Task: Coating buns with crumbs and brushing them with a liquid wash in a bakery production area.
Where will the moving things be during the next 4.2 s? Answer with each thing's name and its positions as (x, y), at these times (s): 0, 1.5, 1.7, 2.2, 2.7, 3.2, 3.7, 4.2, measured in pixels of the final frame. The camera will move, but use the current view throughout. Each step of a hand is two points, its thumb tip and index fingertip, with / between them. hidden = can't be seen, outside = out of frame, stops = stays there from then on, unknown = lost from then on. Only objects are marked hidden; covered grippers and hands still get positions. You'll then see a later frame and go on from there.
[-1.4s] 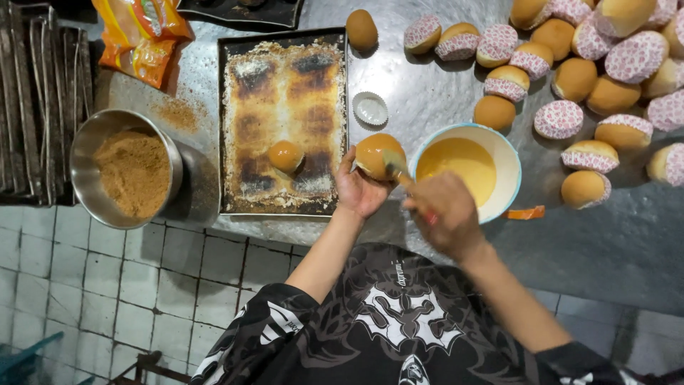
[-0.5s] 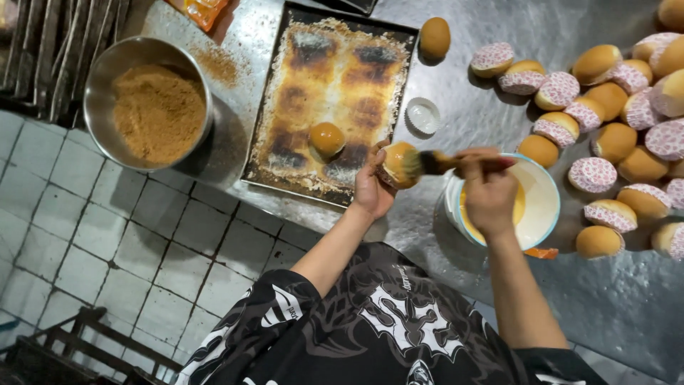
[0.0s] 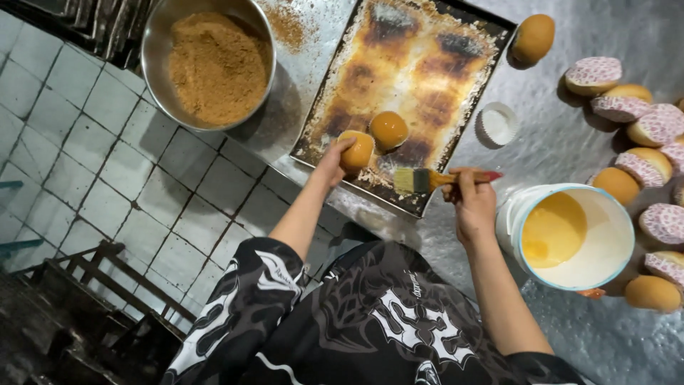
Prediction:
pastry brush with orange-red handle: (440, 179) outside outside outside (619, 243) (564, 274) (568, 270) (644, 243)
golden bun in paper liner: (355, 151) (344, 138) stops
golden bun in pink patterned liner: (653, 294) (623, 291) (611, 293) (617, 245) (517, 224) (525, 207) (519, 210) (512, 210)
left hand: (358, 135)/(351, 135) (620, 292)/(638, 303) (600, 304)/(626, 299) (636, 247)/(628, 221) (515, 208)/(532, 192) (518, 192)/(538, 175) (517, 195)/(533, 178) (513, 190)/(531, 194)
right hand: (463, 168)/(452, 172) outside outside outside (665, 246)/(636, 240) (555, 284)/(551, 269) (553, 278)/(561, 273) (653, 241)/(644, 247)

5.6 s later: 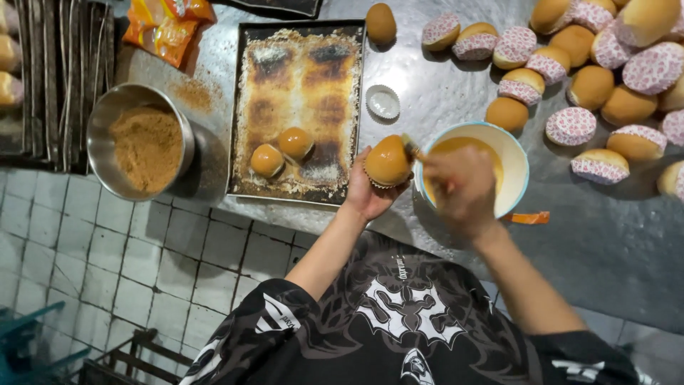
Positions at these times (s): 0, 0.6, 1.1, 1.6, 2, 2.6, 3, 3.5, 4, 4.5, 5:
pastry brush with orange-red handle: (425, 160) (398, 138) (350, 142) (300, 140) (295, 95) (423, 142) (554, 212) (618, 275) (606, 241) (506, 170) (411, 181)
golden bun in pink patterned liner: (389, 161) (367, 159) (328, 157) (275, 131) (266, 110) stops
golden bun in pink patterned liner: (571, 126) (571, 126) (571, 126) (571, 126) (571, 126) (571, 126) (571, 126) (565, 129) (555, 122) (384, 161) (407, 160)
left hand: (369, 148)/(397, 153) (347, 143)/(362, 136) (314, 143)/(327, 133) (260, 121)/(276, 110) (256, 99)/(263, 100) (303, 95)/(297, 84) (485, 138)/(491, 116) (554, 149)/(584, 124) (566, 113)/(556, 96) (362, 141)/(392, 153) (391, 142)/(415, 149)
right hand: (429, 173)/(428, 172) (400, 136)/(406, 142) (357, 130)/(357, 140) (302, 134)/(303, 137) (304, 79)/(301, 86) (447, 135)/(437, 136) (592, 220)/(569, 213) (657, 295)/(633, 282) (651, 262)/(626, 248) (527, 162)/(517, 165) (407, 196)/(408, 182)

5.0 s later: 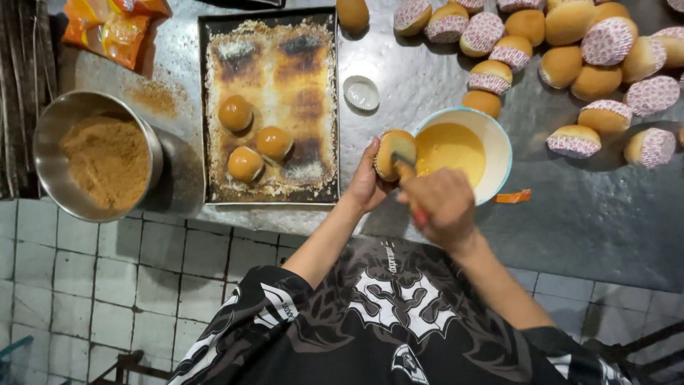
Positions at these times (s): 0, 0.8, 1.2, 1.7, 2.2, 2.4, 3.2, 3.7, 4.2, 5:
pastry brush with orange-red handle: (407, 180) (385, 202) (438, 148) (472, 132) (469, 158) (468, 150) (519, 156) (454, 199) (488, 159) (466, 190)
golden bun in pink patterned liner: (394, 155) (378, 156) (374, 161) (379, 158) (374, 155) (378, 163) (411, 157) (433, 149) (425, 151) (412, 152)
left hand: (377, 137)/(401, 143) (359, 142)/(375, 133) (349, 142)/(377, 147) (358, 142)/(395, 147) (349, 143)/(391, 143) (356, 151)/(394, 154) (392, 138)/(417, 149) (415, 125)/(440, 139) (406, 128)/(434, 140) (396, 132)/(429, 137)
right hand: (405, 196)/(403, 181) (386, 227)/(377, 207) (446, 139)/(443, 155) (483, 122)/(475, 136) (488, 145)/(474, 160) (463, 143)/(467, 146) (538, 147)/(528, 154) (446, 214)/(447, 203) (495, 160)/(492, 174) (464, 211)/(465, 203)

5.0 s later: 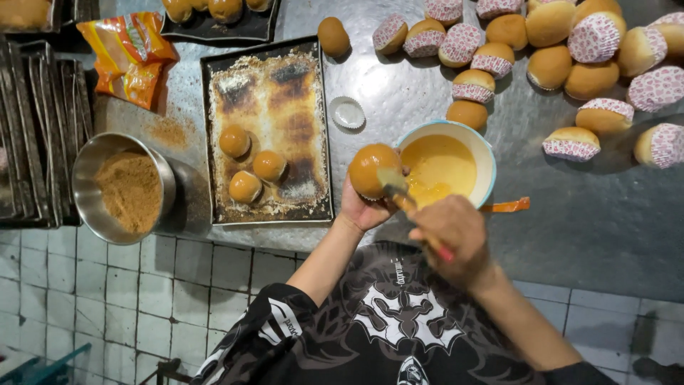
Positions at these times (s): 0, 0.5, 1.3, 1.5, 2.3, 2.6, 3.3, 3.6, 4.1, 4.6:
pastry brush with orange-red handle: (410, 210) (427, 188) (313, 220) (329, 175) (364, 138) (370, 124) (482, 134) (488, 132) (432, 131) (380, 171)
golden bun in pink patterned liner: (375, 171) (377, 160) (327, 169) (308, 177) (293, 129) (294, 118) stops
creased golden bun in pink patterned liner: (390, 34) (390, 34) (390, 34) (390, 34) (390, 34) (390, 34) (391, 33) (391, 40) (372, 137) (366, 167)
left hand: (359, 153)/(396, 154) (357, 157)/(388, 155) (314, 162)/(337, 155) (298, 164)/(321, 162) (292, 112)/(300, 122) (292, 102)/(290, 109) (397, 43)/(384, 19) (401, 44)/(394, 19) (348, 115)/(382, 121) (344, 152)/(361, 137)
right hand: (407, 231)/(411, 222) (425, 191)/(424, 191) (308, 235)/(313, 222) (329, 168)/(336, 176) (384, 124)/(372, 129) (392, 111)/(380, 115) (514, 128)/(497, 130) (520, 127)/(504, 127) (467, 113)/(447, 120) (382, 176)/(383, 181)

